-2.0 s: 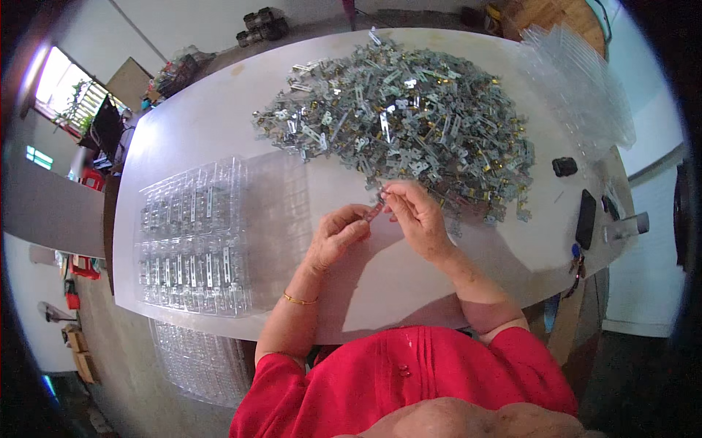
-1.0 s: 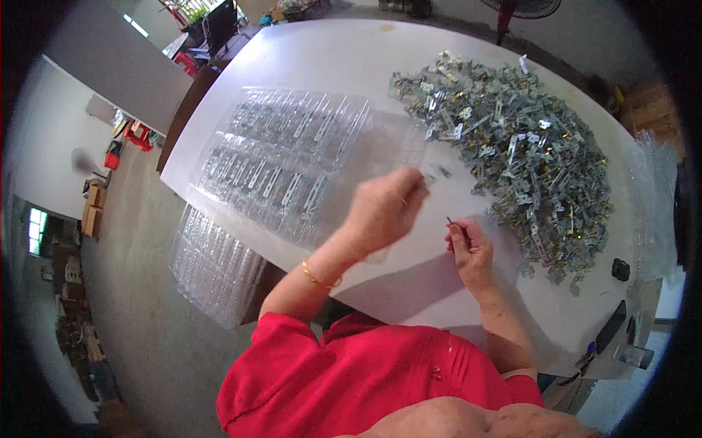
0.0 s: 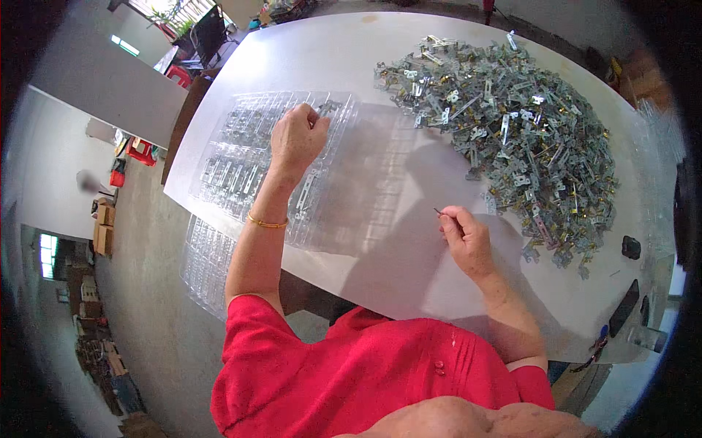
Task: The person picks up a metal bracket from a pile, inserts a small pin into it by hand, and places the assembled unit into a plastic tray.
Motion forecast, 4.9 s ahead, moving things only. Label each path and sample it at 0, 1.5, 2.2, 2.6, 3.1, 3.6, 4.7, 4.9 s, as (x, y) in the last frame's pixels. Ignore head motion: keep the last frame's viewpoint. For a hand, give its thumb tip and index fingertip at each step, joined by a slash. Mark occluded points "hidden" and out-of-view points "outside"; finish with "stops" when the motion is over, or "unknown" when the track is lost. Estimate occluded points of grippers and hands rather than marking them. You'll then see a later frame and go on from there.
slotted metal bracket: (325, 111) hidden (324, 133) (324, 133) (324, 133) (324, 133) hidden hidden
thin metal pin tool: (439, 211) (440, 211) (450, 207) (456, 205) (454, 206) (442, 211) (437, 217) (437, 217)
clear plastic tray: (209, 266) (209, 266) (209, 266) (218, 265) (210, 263) (161, 282) (274, 153) (274, 156)
left hand: (323, 119)/(312, 122) (333, 126)/(321, 128) (180, 219)/(180, 223) (216, 279)/(214, 276) (210, 285)/(209, 282) (168, 305)/(168, 304) (246, 161)/(243, 168) (248, 164)/(244, 171)
right hand: (445, 219)/(444, 218) (446, 218)/(445, 217) (454, 216)/(451, 213) (459, 213)/(456, 210) (458, 213)/(456, 211) (447, 218)/(445, 215) (443, 225)/(445, 220) (443, 224)/(445, 221)

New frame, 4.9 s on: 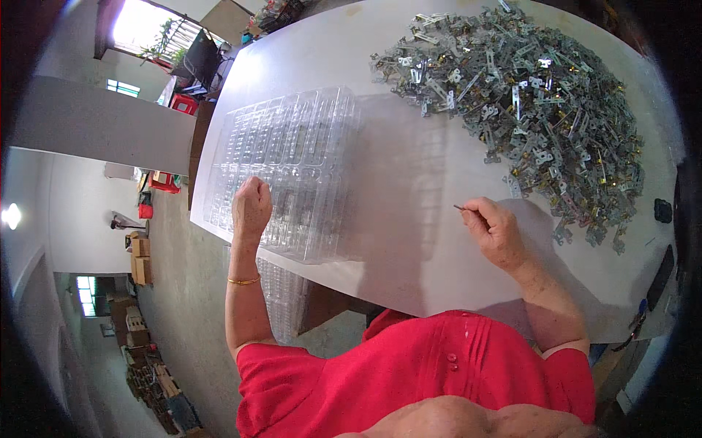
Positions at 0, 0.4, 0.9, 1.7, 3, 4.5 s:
thin metal pin tool: (460, 208) (459, 208) (465, 205) (465, 201) (461, 200) (478, 184)
slotted metal bracket: hidden hidden hidden hidden (436, 118) (469, 185)
left hand: (262, 184)/(260, 191) (267, 185)/(265, 191) (329, 207)/(327, 204) (459, 102)/(439, 104) (432, 121)/(428, 132) (467, 192)/(465, 174)
right hand: (467, 215)/(469, 211) (467, 215)/(469, 209) (472, 214)/(471, 211) (471, 210)/(469, 208) (469, 210)/(469, 207) (483, 194)/(474, 190)

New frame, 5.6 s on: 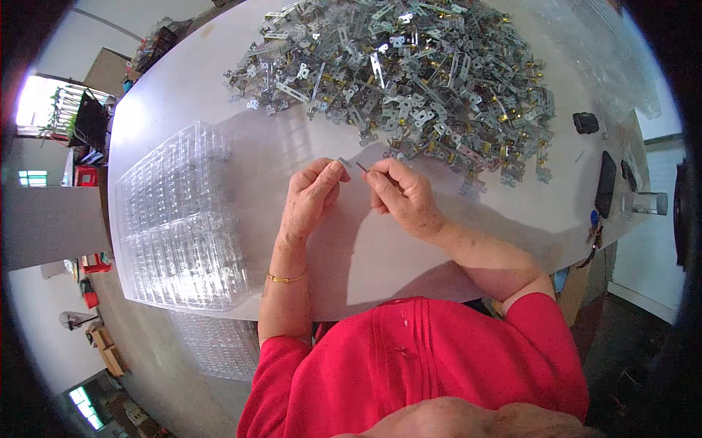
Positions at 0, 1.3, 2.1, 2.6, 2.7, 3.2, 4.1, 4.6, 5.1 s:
thin metal pin tool: (362, 168) (369, 160) (368, 167) (364, 166) (371, 154) (343, 175) (347, 162) (330, 154) (332, 155)
slotted metal bracket: (342, 165) (328, 155) (356, 167) (368, 188) (374, 191) (326, 183) (309, 155) (321, 154) (329, 156)
left hand: (337, 163)/(345, 181) (323, 156)/(330, 174) (343, 168)/(347, 187) (361, 190)/(355, 199) (362, 190)/(359, 200) (317, 159)/(344, 182) (292, 147)/(319, 149) (307, 149)/(328, 156) (320, 153)/(332, 160)
right hand: (372, 178)/(370, 182) (374, 170)/(370, 166) (373, 174)/(371, 170) (373, 173)/(368, 176) (374, 167)/(371, 168) (356, 183)/(355, 175) (352, 170)/(352, 170) (342, 160)/(347, 161) (344, 159)/(348, 153)

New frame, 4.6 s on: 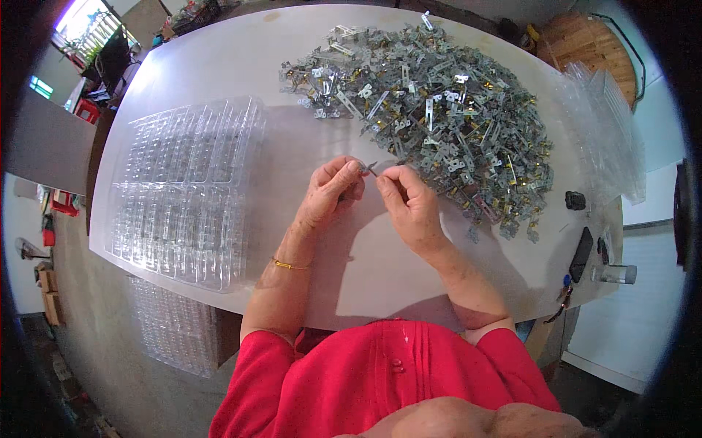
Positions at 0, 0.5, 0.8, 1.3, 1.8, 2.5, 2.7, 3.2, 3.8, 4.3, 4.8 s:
thin metal pin tool: (373, 172) (375, 173) (375, 176) (379, 168) (375, 170) (382, 168) (389, 159) (388, 163) (381, 168) hidden hidden
slotted metal bracket: (362, 170) (367, 174) (362, 172) (354, 170) (357, 172) (383, 192) (382, 177) (382, 183) (369, 162) (379, 170) (378, 170)
left hand: (353, 161)/(366, 174) (363, 168)/(367, 178) (372, 178)/(369, 183) (346, 157)/(362, 172) (349, 164)/(360, 176) (383, 195)/(376, 189) (379, 188)/(371, 180) (372, 196)/(384, 169) (366, 183)/(362, 142) (375, 192)/(374, 151) (372, 195)/(376, 154)
right hand: (383, 181)/(385, 183) (386, 181)/(389, 176) (383, 182)/(385, 177) (388, 178)/(390, 176) (385, 179)/(388, 178) (388, 176)/(387, 171) (393, 171)/(394, 163) (397, 169)/(392, 169) (394, 176)/(396, 176) (392, 192)/(393, 188) (390, 189)/(394, 187)

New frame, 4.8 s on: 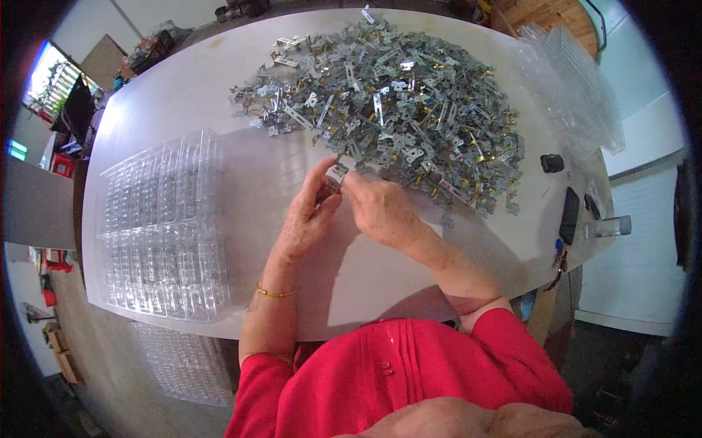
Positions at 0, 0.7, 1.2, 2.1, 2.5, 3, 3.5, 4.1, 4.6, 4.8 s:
thin metal pin tool: hidden (350, 161) (324, 202) (283, 267) (288, 267) (289, 270) (287, 293) (309, 299) stops
slotted metal bracket: (337, 175) (343, 183) (357, 177) (89, 232) (100, 247) (112, 260) hidden hidden hidden hidden
left hand: (337, 201)/(332, 160) (339, 205)/(343, 165) (351, 194)/(343, 185) (93, 250)/(94, 251) (97, 257)/(97, 261) (109, 262)/(108, 265) (183, 269)/(180, 262) (311, 145)/(304, 139) (314, 148)/(313, 149) (318, 160)/(315, 159)
right hand: (353, 192)/(356, 189) (361, 165)/(359, 164) (369, 159)/(363, 160) (297, 265)/(295, 261) (299, 267)/(300, 263) (301, 269)/(302, 265) (303, 291)/(304, 287) (327, 301)/(326, 294) stops

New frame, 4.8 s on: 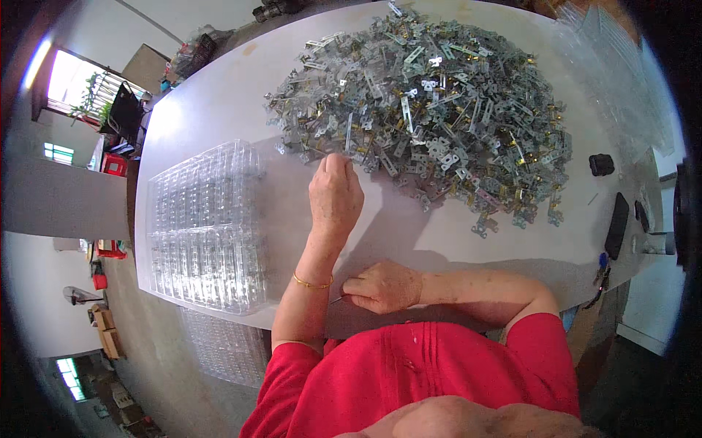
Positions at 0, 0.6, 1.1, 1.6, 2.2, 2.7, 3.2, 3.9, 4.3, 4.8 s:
thin metal pin tool: (337, 299) (340, 304) (342, 300) (342, 301) (345, 282) (355, 229) (365, 202) (362, 209) (366, 208) (366, 205)
slotted metal bracket: hidden (354, 173) (356, 175) (363, 186) (349, 216) (351, 207) (351, 207) (354, 215) (368, 222) (352, 210)
left hand: (349, 166)/(346, 166) (352, 179)/(349, 178) (352, 183)/(348, 184) (346, 181)/(350, 181) (324, 232)/(327, 235) (352, 213)/(340, 201) (338, 202)/(352, 209) (357, 214)/(358, 214) (373, 226)/(368, 220) (338, 205)/(352, 214)
right hand: (353, 302)/(356, 295) (354, 306)/(355, 301) (354, 301)/(354, 298) (355, 301)/(355, 299) (356, 282)/(354, 287) (367, 237)/(361, 244) (376, 214)/(374, 217) (373, 219)/(375, 214) stops

